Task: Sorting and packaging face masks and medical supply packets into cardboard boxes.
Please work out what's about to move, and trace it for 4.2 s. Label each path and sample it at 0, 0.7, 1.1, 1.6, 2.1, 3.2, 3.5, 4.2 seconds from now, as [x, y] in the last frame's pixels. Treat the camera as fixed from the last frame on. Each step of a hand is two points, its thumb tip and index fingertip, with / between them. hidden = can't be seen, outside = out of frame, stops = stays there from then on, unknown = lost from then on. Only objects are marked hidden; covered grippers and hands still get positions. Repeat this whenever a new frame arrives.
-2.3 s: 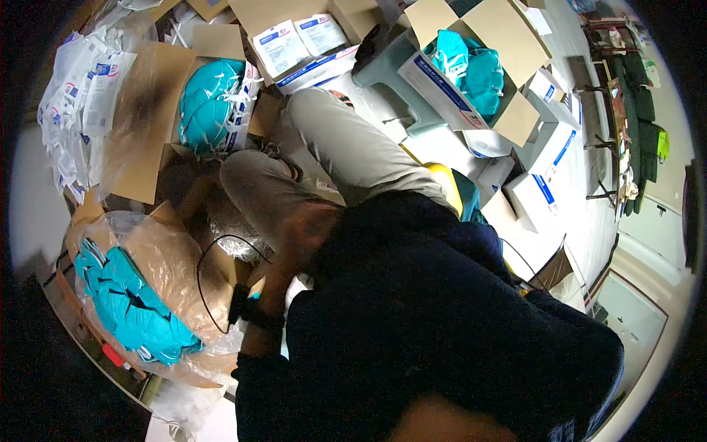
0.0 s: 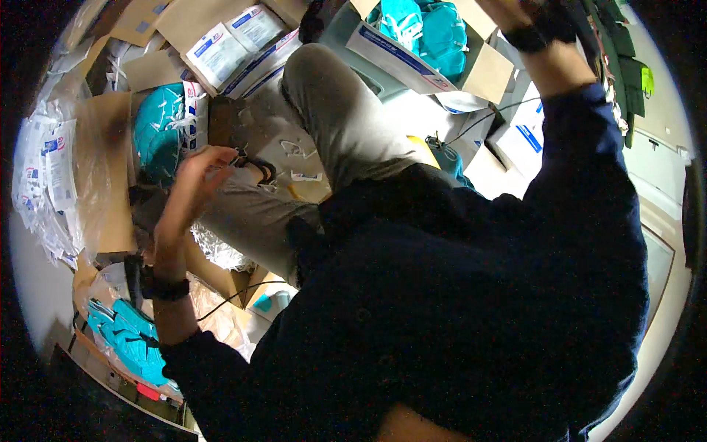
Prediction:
stack of white mask packets: [255, 27] [259, 21] [266, 23] [251, 2] [224, 135] [299, 207] [297, 189] [304, 237]
left hand: [227, 170]/[231, 153] [204, 175]/[203, 172] [204, 174]/[202, 173] [206, 155]/[194, 149] [233, 129]/[232, 119] [278, 189]/[277, 192] [314, 228]/[305, 224] [279, 235]/[272, 233]
right hand: outside [260, 49]/[272, 28] [272, 48]/[280, 28] [269, 18]/[265, 19] [268, 147]/[240, 116] [265, 178]/[275, 178] [275, 129]/[283, 132] [265, 217]/[261, 213]

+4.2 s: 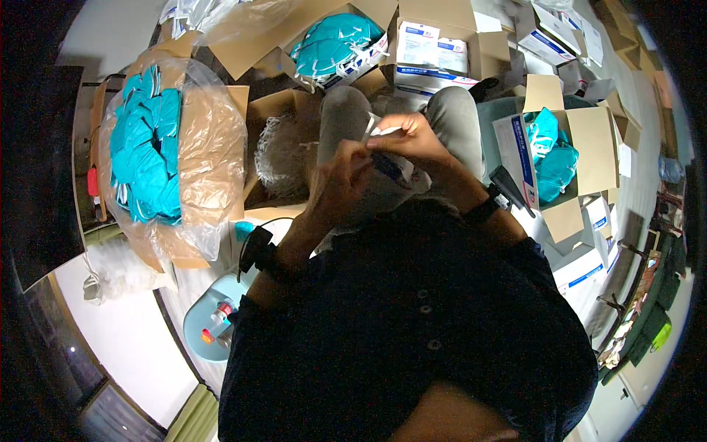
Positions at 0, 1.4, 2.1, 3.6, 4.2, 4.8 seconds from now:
stack of white mask packets: [384, 182] [383, 187] [377, 158] [578, 147] [595, 163] [606, 159]
left hand: [369, 165]/[363, 161] [367, 165]/[361, 148] [342, 161]/[337, 150] [414, 146]/[420, 143] [407, 152]/[414, 149] [405, 154]/[410, 151]
right hand: [372, 146]/[372, 140] [371, 148]/[379, 148] [397, 92]/[385, 104] [601, 147]/[605, 151] [616, 155]/[618, 158] [628, 150]/[631, 150]

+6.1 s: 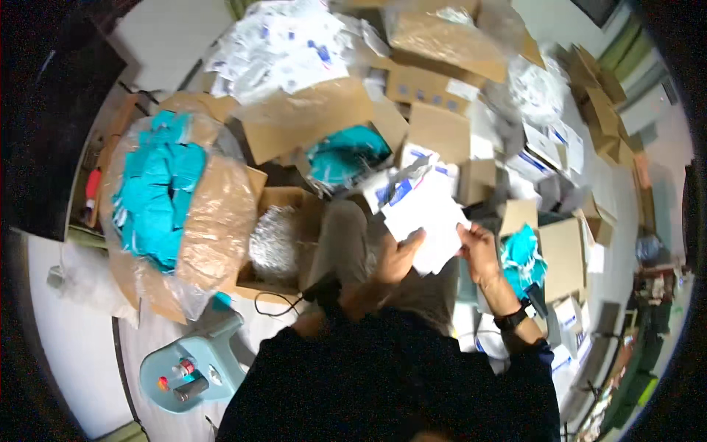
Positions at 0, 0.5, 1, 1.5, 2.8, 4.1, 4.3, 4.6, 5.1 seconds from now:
stack of white mask packets: [424, 215] [308, 53] [343, 79] [308, 32] [319, 48] hidden hidden hidden hidden
stack of white mask packets: [444, 175] [444, 175] [444, 175] [443, 178] [414, 228] [389, 264] [391, 264] [395, 269] [390, 273]
left hand: [428, 242]/[424, 221] [290, 73]/[282, 63] [324, 105]/[327, 109] [286, 51]/[290, 58] [410, 212]/[407, 206] [384, 258]/[384, 256] [380, 244]/[374, 244] [388, 251]/[379, 248] [390, 251]/[383, 240]
right hand: [466, 226]/[462, 228] [424, 214]/[420, 214] [422, 189]/[424, 193] [421, 179]/[434, 181] [418, 236]/[419, 225] [430, 218]/[428, 222] [440, 217]/[434, 219] [402, 246]/[405, 237] [398, 249]/[403, 236]

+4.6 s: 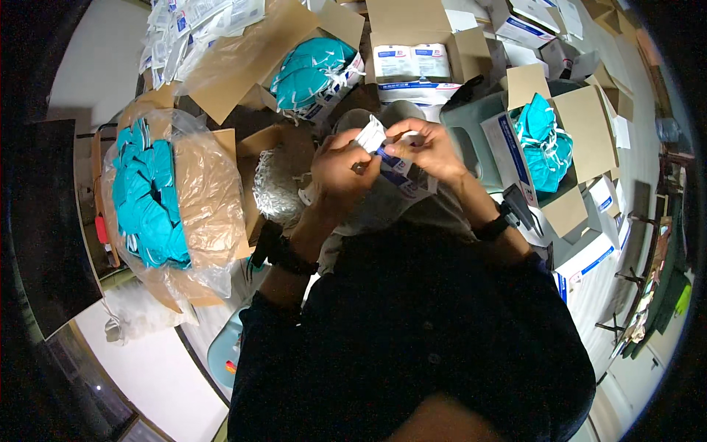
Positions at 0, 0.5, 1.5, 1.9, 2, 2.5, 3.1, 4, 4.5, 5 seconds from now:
stack of white mask packets: [387, 179] [383, 185] [386, 195] [395, 203] [396, 203] [391, 198] [389, 208] [391, 219] [396, 220] [402, 220]
left hand: [376, 159]/[363, 160] [378, 159]/[364, 149] [363, 183]/[360, 185] [375, 158]/[366, 159] [377, 160]/[368, 160] [386, 158]/[385, 156] [360, 179]/[358, 177] [377, 171]/[371, 165] [388, 175]/[383, 173] [383, 201]/[384, 198]
right hand: [389, 149]/[391, 137] [388, 153]/[389, 137] [425, 122]/[422, 130] [402, 150]/[404, 134] [400, 153]/[401, 137] [384, 143]/[390, 147] [418, 129]/[418, 131] [394, 168]/[393, 154] [396, 168]/[398, 163] [401, 154]/[404, 158]

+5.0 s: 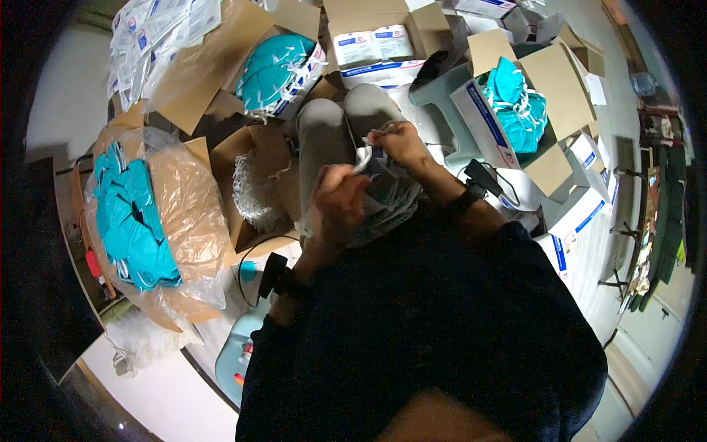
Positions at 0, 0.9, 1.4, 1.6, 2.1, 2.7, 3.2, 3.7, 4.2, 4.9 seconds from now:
stack of white mask packets: [381, 197] [365, 197] [363, 203] [362, 203] [372, 199] [367, 200] [363, 205] [385, 197] [372, 181] [356, 104]
left hand: [359, 180]/[360, 177] [337, 160]/[329, 149] [345, 164]/[338, 158] [348, 167]/[343, 163] [355, 169]/[353, 173] [341, 167]/[337, 166] [339, 164]/[331, 168] [392, 232]/[387, 209] [398, 203]/[395, 167] [322, 105]/[338, 98]
right hand: [373, 135]/[377, 139] [359, 149]/[358, 140] [352, 158]/[354, 150] [350, 153]/[354, 147] [349, 141]/[360, 136] [352, 142]/[348, 147] [342, 152]/[354, 153] [368, 117]/[379, 123] [379, 102]/[382, 113] [400, 131]/[413, 64]

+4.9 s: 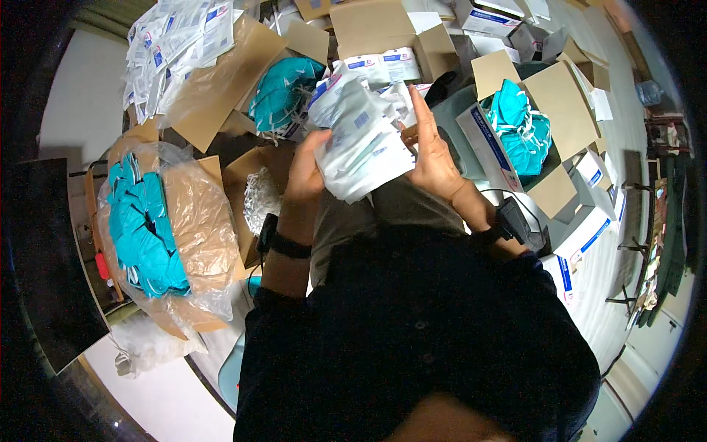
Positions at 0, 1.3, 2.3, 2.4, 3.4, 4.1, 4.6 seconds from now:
stack of white mask packets: [359, 133] [551, 121] [612, 134] [605, 129] [568, 107] [240, 76] [201, 17]
left hand: [327, 132]/[343, 125] [423, 116]/[430, 125] [420, 143]/[431, 146] [421, 142]/[432, 146] [476, 178]/[466, 138] [244, 101]/[245, 97] [210, 55]/[219, 56]
right hand: [402, 159]/[413, 93] [587, 139]/[587, 139] [638, 174]/[635, 171] [630, 166]/[627, 165] [579, 147]/[574, 148] [431, 126]/[422, 130] [414, 89]/[407, 93]

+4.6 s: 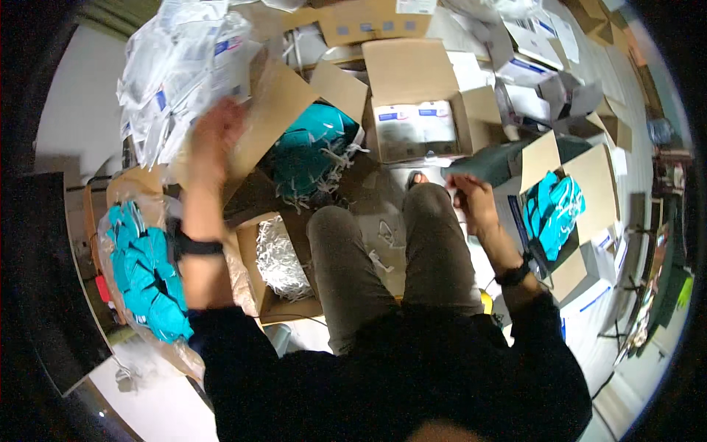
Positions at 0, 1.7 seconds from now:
left hand: [220, 111]/[231, 108] [342, 215]/[333, 203]
right hand: [457, 175]/[448, 178] [430, 135]/[427, 131]

